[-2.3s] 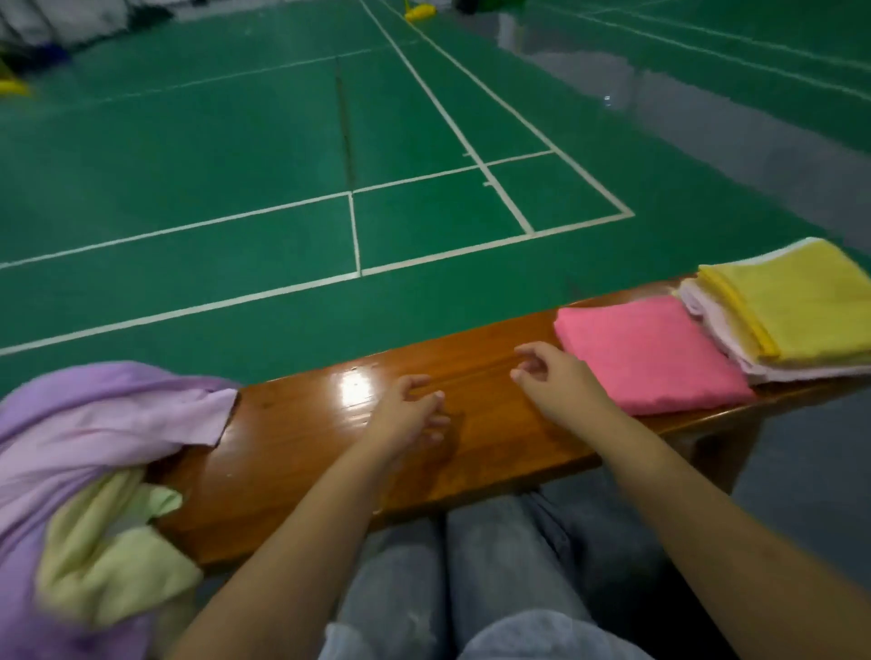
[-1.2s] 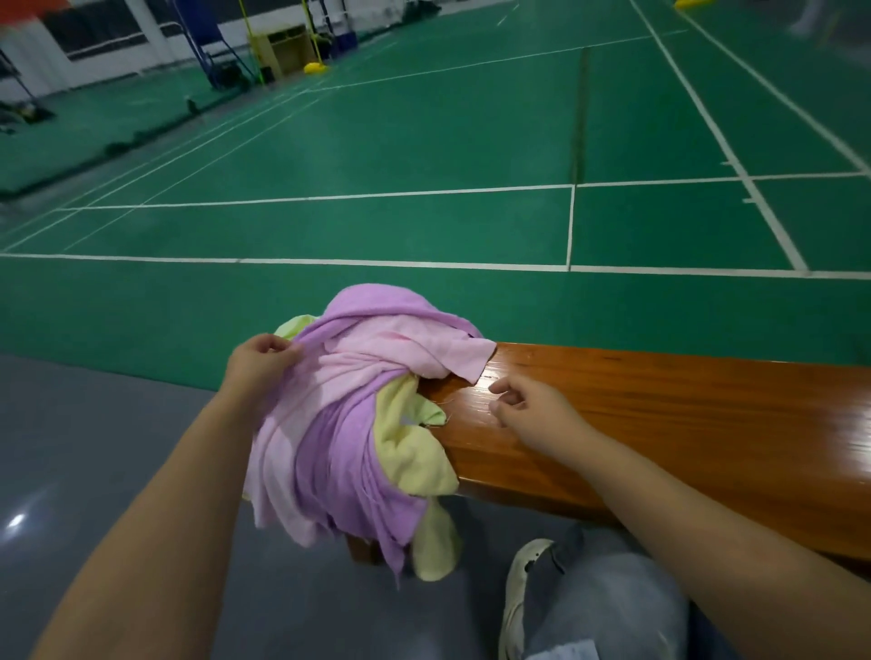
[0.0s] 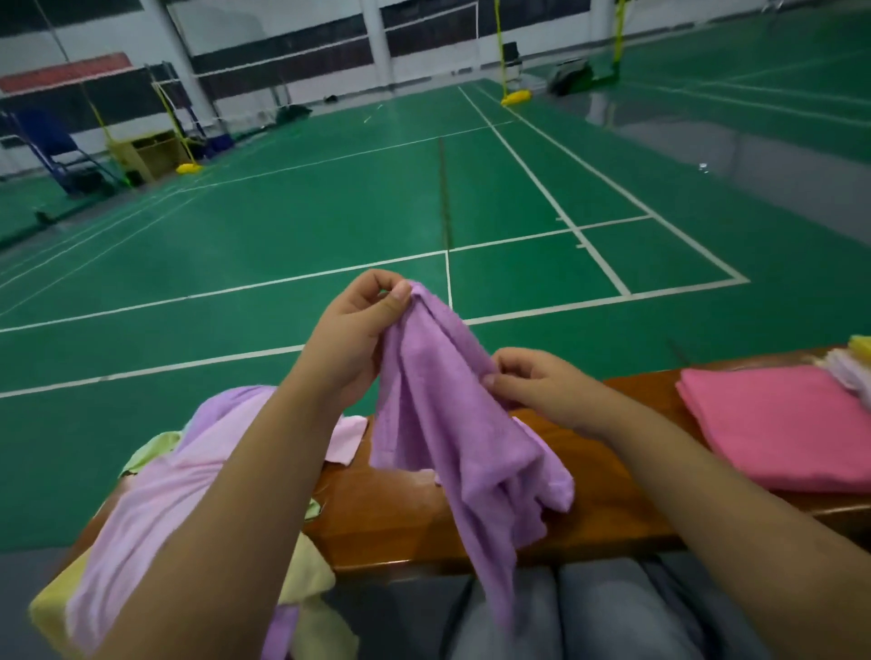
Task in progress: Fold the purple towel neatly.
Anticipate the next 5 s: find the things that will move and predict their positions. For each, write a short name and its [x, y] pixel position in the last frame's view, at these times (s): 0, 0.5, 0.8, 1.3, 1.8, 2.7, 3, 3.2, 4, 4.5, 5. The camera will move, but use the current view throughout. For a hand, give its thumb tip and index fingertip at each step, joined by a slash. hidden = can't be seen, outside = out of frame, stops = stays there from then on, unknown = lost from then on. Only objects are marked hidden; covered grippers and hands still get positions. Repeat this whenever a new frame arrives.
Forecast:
purple towel: [463, 429] [466, 441] [480, 470] [479, 444] [501, 491] [521, 486] [514, 490] [519, 481] [492, 477] [484, 481] [500, 476]
left hand: [411, 286]/[404, 295] [403, 361]/[398, 367] [402, 455]/[379, 448] [358, 391]/[371, 420] [419, 444]/[406, 450] [473, 449]/[474, 466] [474, 454]/[478, 418] [521, 458]/[532, 419] [480, 393]/[485, 409] [484, 394]/[487, 410] [478, 395]/[478, 394]
right hand: [477, 382]/[486, 392] [531, 377]/[523, 354] [561, 445]/[577, 423] [571, 359]/[578, 358] [563, 445]/[556, 413] [567, 519]/[583, 515] [551, 474]/[566, 480] [543, 426]/[556, 433] [575, 441]/[578, 422] [494, 471]/[492, 407] [533, 404]/[532, 408]

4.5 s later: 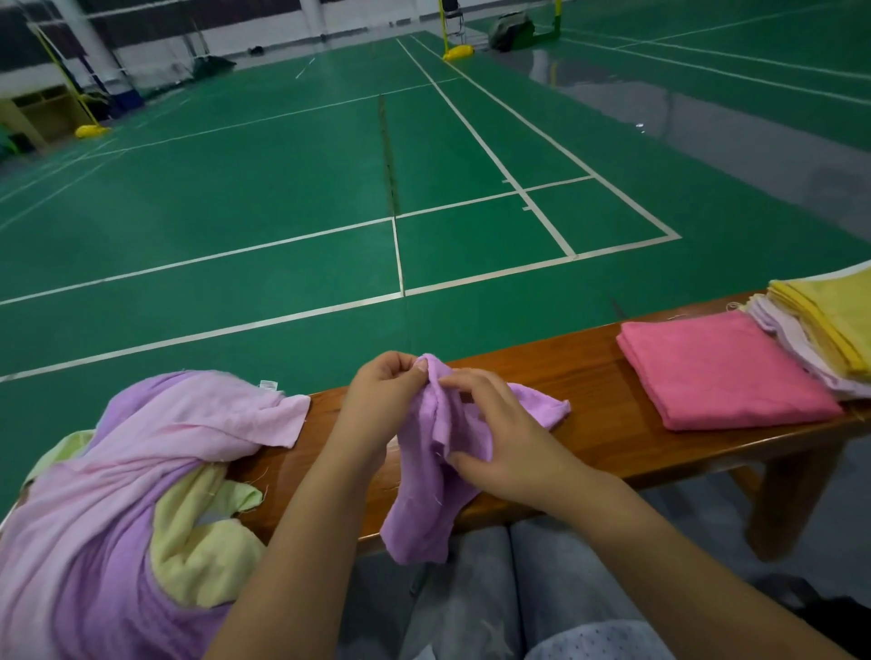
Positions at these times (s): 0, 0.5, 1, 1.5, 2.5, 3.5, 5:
purple towel: [438, 449] [451, 441] [451, 455] [456, 475] [467, 467] [464, 458] [467, 319]
left hand: [427, 361]/[430, 379] [420, 363]/[421, 362] [447, 386]/[463, 378] [455, 414]/[475, 408] [453, 421]/[464, 430] [405, 393]/[396, 390] [278, 280]/[252, 275]
right hand: [440, 442]/[434, 375] [477, 367]/[476, 372] [467, 395]/[464, 375] [450, 418]/[462, 407] [460, 426]/[464, 428] [500, 417]/[504, 408] [604, 131]/[595, 109]

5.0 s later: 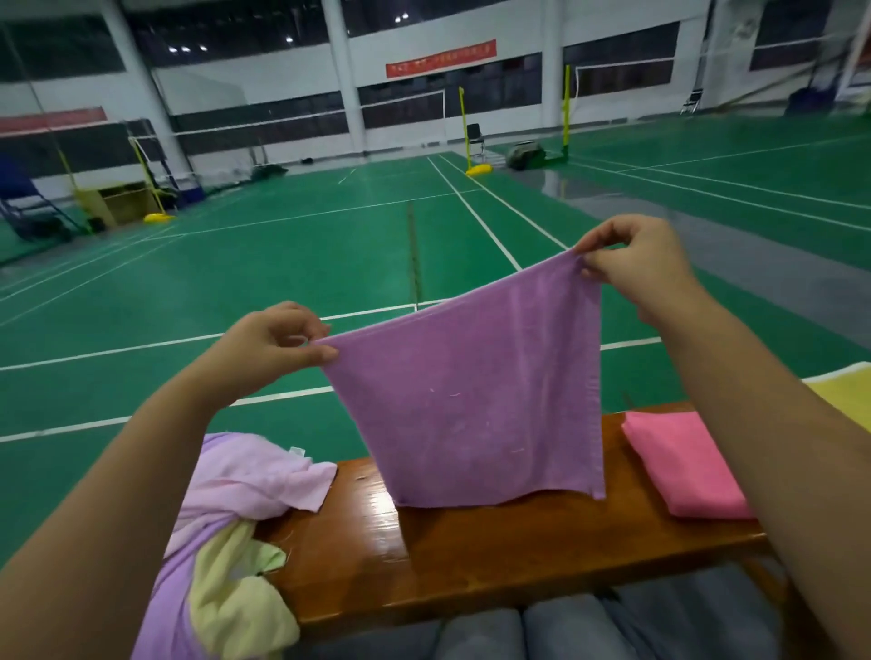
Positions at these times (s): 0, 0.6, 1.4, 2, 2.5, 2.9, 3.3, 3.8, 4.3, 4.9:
purple towel: [483, 395] [476, 407] [455, 401] [461, 471] [451, 508] [444, 496] [454, 508] [461, 524] [464, 492] [458, 381]
left hand: [346, 357]/[327, 352] [339, 370]/[317, 353] [314, 321]/[327, 330] [401, 405]/[396, 423] [455, 449]/[469, 452] [455, 496]/[478, 469] [429, 451]/[427, 439] [488, 483]/[498, 475] [409, 434]/[432, 429] [346, 312]/[352, 303]
right hand: [586, 263]/[577, 251] [588, 275]/[580, 267] [582, 279]/[582, 270] [508, 390]/[508, 380] [460, 448]/[451, 435] [461, 469]/[448, 443] [475, 491]/[459, 484] [473, 510]/[457, 505] [526, 458]/[512, 450] [512, 271]/[485, 266]

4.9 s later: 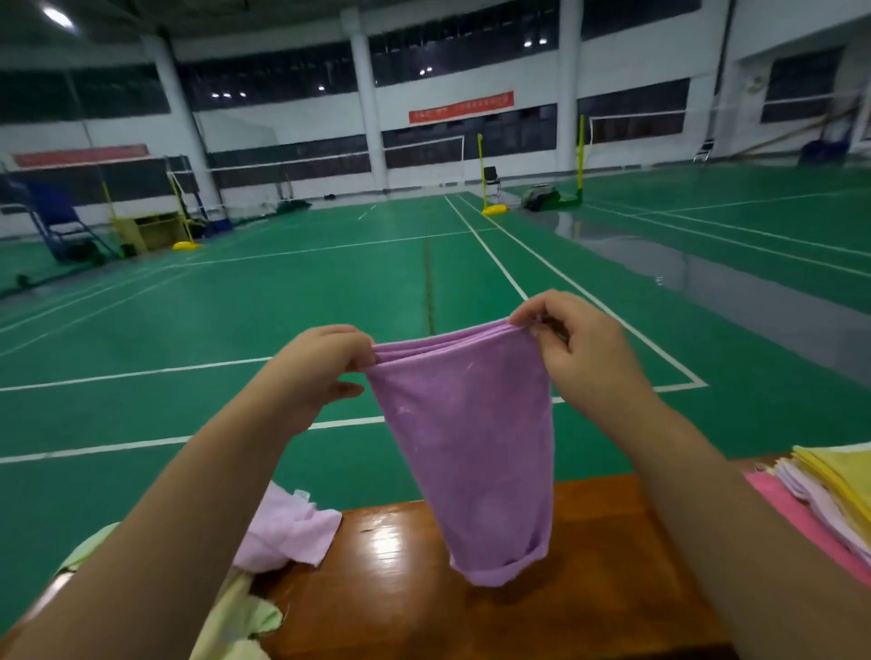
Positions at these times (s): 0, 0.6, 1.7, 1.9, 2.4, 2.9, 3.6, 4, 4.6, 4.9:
purple towel: [479, 442] [481, 484] [488, 476] [485, 470] [501, 473] [476, 409] [500, 610] [493, 590] stops
left hand: [365, 362]/[372, 355] [389, 409]/[408, 383] [410, 413]/[400, 395] [408, 399]/[399, 383] [401, 363]/[416, 325] [399, 338]/[403, 337] [442, 612]/[442, 614] [417, 522]/[419, 525] [436, 509]/[439, 509] [429, 502]/[439, 500]
right hand: [539, 327]/[510, 322] [538, 333]/[517, 333] [540, 344]/[520, 342] [551, 342]/[534, 336] [569, 334]/[561, 325] [549, 313]/[538, 302] [570, 593]/[560, 585] [537, 536]/[532, 515] [536, 553]/[546, 538] [539, 555]/[547, 537]

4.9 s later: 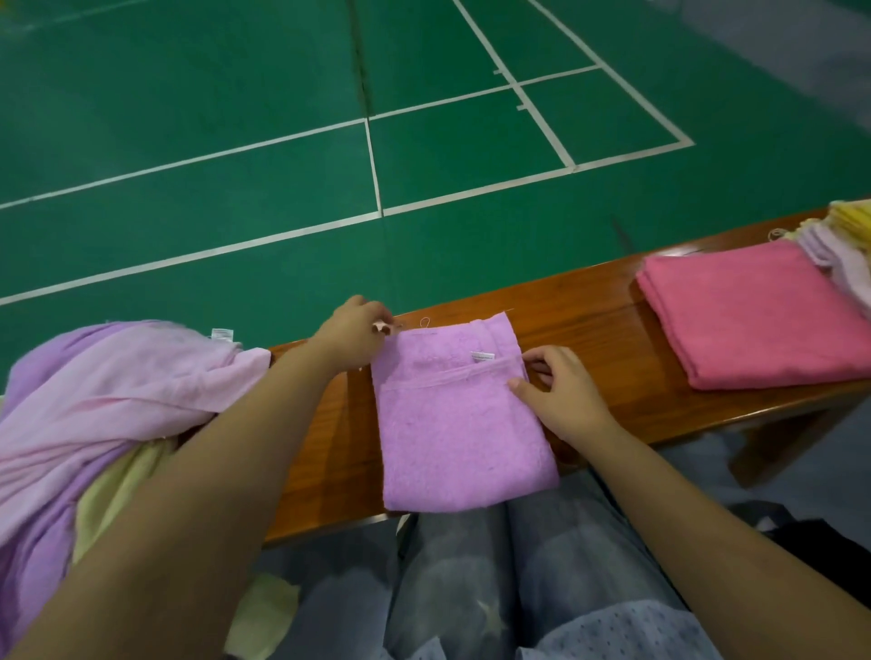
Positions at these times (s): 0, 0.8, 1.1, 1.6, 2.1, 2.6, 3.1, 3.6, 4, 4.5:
purple towel: [459, 416] [461, 422] [458, 426] [456, 399] [452, 417] [456, 426] [487, 417] [792, 298] [795, 317] [811, 315]
left hand: [376, 330]/[389, 325] [398, 399]/[388, 397] [380, 368]/[373, 370] [390, 357]/[359, 350] [391, 439]/[375, 433] [396, 401]/[382, 415] [434, 389]/[416, 383] [684, 277]/[673, 284] [750, 303]/[697, 296] [602, 351]/[566, 331]
right hand: [511, 374]/[520, 352] [507, 382]/[505, 364] [508, 347]/[516, 332] [505, 342]/[525, 318] [527, 439]/[535, 417] [499, 397]/[529, 381] [539, 378]/[543, 373] [863, 263]/outside [862, 303]/outside [686, 325]/[688, 288]

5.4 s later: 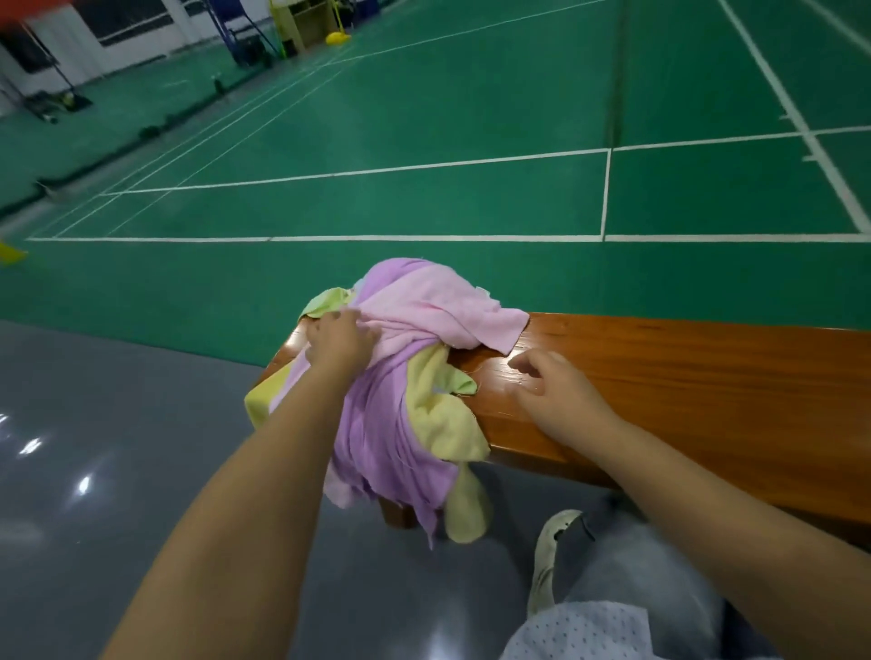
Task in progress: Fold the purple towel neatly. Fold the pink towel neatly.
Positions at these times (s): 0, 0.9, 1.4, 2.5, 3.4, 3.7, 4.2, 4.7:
light pink towel: [401, 313] [526, 304] [788, 306] [747, 375] [786, 397] [773, 394] [842, 437] [815, 444]
left hand: [373, 326]/[357, 311] [494, 107]/[497, 103] [824, 111]/[833, 104] [617, 279]/[613, 280] [684, 387]/[661, 379] [756, 372]/[757, 334] [801, 383]/[830, 391] [812, 406]/[834, 398]
right hand: [506, 380]/[505, 356] [555, 178]/[546, 183] outside outside [789, 485]/[786, 449] outside outside outside

